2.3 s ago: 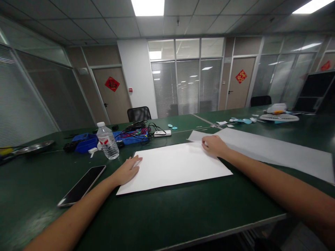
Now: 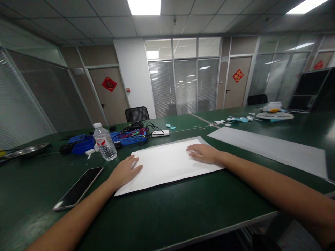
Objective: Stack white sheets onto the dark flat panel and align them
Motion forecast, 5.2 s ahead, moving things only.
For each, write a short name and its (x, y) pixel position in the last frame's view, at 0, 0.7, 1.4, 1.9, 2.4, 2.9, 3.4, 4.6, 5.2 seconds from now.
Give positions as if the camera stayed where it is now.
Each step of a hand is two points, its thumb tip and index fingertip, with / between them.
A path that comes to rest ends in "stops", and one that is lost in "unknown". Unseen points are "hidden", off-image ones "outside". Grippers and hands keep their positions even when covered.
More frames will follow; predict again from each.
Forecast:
translucent white sheet: (263, 146) (263, 146) (263, 146) (263, 146) (264, 147) (263, 147) (219, 149) (183, 156) (172, 162)
right hand: (190, 155)/(187, 151) (189, 158)/(187, 156) (192, 151)/(191, 150) (203, 142)/(204, 143) (212, 138)/(212, 137) (223, 138)/(225, 140) (195, 149)/(196, 150) (188, 162)/(183, 156) (189, 158)/(187, 156)

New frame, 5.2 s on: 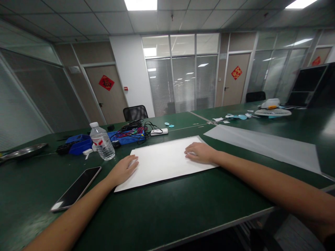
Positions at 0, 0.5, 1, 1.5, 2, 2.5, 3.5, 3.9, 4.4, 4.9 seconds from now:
translucent white sheet: (259, 144) (259, 144) (259, 144) (257, 145) (252, 146) (201, 147) (182, 159) (171, 167) (168, 164) (168, 162)
left hand: (138, 162)/(138, 158) (133, 166)/(138, 158) (136, 164)/(138, 159) (138, 165)/(139, 159) (139, 164)/(139, 159) (139, 164)/(139, 159) (139, 163)/(139, 159) (140, 165)/(139, 158) (137, 162)/(137, 158) (138, 162)/(138, 158)
right hand: (187, 156)/(185, 154) (186, 160)/(183, 157) (191, 149)/(188, 145) (213, 139)/(215, 138) (212, 137)/(212, 135) (189, 156)/(182, 150) (199, 141)/(203, 143) (192, 144)/(194, 145) (190, 149)/(191, 149) (188, 153)/(187, 150)

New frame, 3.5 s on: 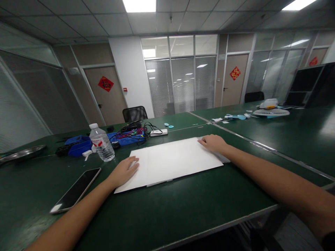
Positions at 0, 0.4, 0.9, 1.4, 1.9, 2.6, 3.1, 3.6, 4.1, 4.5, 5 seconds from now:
dark flat panel: hidden hidden hidden hidden hidden hidden hidden (167, 162) (168, 162) (168, 160) (173, 157)
translucent white sheet: (182, 159) (171, 167) (168, 164) (168, 162) (168, 163) (167, 162) (167, 163) (166, 158) (166, 157) (166, 155) (172, 150)
left hand: (139, 164)/(139, 160) (140, 166)/(139, 159) (136, 163)/(137, 159) (138, 163)/(138, 159) (137, 165)/(138, 159) (136, 164)/(137, 159) (136, 164)/(137, 159) (137, 164)/(138, 160) (136, 164)/(137, 159) (131, 161)/(134, 157) (137, 165)/(138, 157)
right hand: (199, 141)/(202, 143) (191, 145)/(194, 146) (190, 149)/(190, 150) (188, 153)/(187, 150) (187, 154)/(187, 151) (189, 150)/(188, 147) (198, 143)/(199, 141) (204, 142)/(200, 132) (200, 140)/(197, 134) (201, 138)/(199, 137) (210, 130)/(208, 132)

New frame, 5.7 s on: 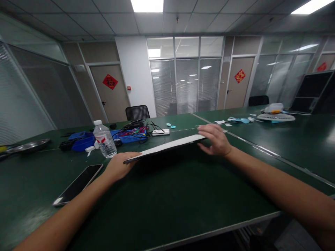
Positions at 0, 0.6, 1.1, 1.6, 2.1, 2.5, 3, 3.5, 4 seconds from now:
dark flat panel: (170, 148) (189, 139) (248, 140) (255, 139) (253, 139) (250, 135) (243, 137) (186, 161) (175, 168)
translucent white sheet: (170, 144) hidden hidden hidden hidden (307, 133) (307, 134) (261, 141) (261, 141)
left hand: (140, 157)/(142, 156) (141, 161)/(135, 148) (142, 163)/(137, 153) (142, 163)/(137, 154) (142, 163)/(136, 154) (142, 164)/(136, 154) (141, 164)/(136, 153) (132, 153)/(133, 152) (140, 164)/(140, 157)
right hand: (200, 145)/(199, 133) (203, 137)/(205, 132) (258, 139)/(265, 134) (249, 135)/(248, 132) (239, 132)/(239, 131) (237, 125)/(238, 122) (235, 128)/(235, 125) (199, 177)/(193, 175) (191, 184)/(178, 167)

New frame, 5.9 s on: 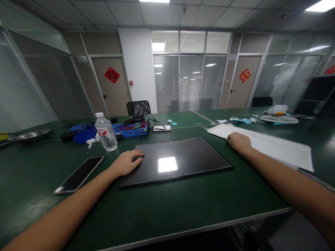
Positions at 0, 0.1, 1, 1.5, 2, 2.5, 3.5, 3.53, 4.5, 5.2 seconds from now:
translucent white sheet: hidden hidden (259, 143) (259, 143) (259, 143) (259, 143) (259, 143) (259, 143) hidden (204, 147)
translucent white sheet: (259, 144) (252, 145) (187, 152) (174, 162) (174, 160) (174, 157) (173, 158) (173, 158) (157, 159) (157, 159)
left hand: (143, 159)/(145, 155) (142, 159)/(145, 155) (143, 159)/(145, 155) (145, 160)/(145, 153) (138, 154)/(138, 152) stops

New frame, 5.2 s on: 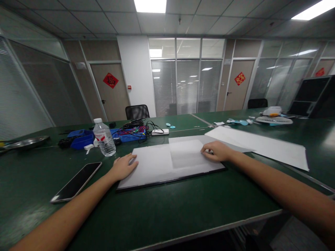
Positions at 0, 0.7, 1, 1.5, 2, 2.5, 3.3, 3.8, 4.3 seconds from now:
translucent white sheet: hidden hidden hidden hidden hidden hidden (256, 146) (217, 146) (204, 155)
translucent white sheet: (202, 150) (196, 151) (186, 154) (171, 161) stops
right hand: (206, 155)/(203, 154) (215, 144)/(217, 143) (207, 148)/(207, 146) (200, 152)/(198, 150) (197, 155)/(193, 151) (199, 157)/(194, 153) (227, 142)/(230, 142) (208, 147)/(206, 149) (204, 161)/(197, 159)

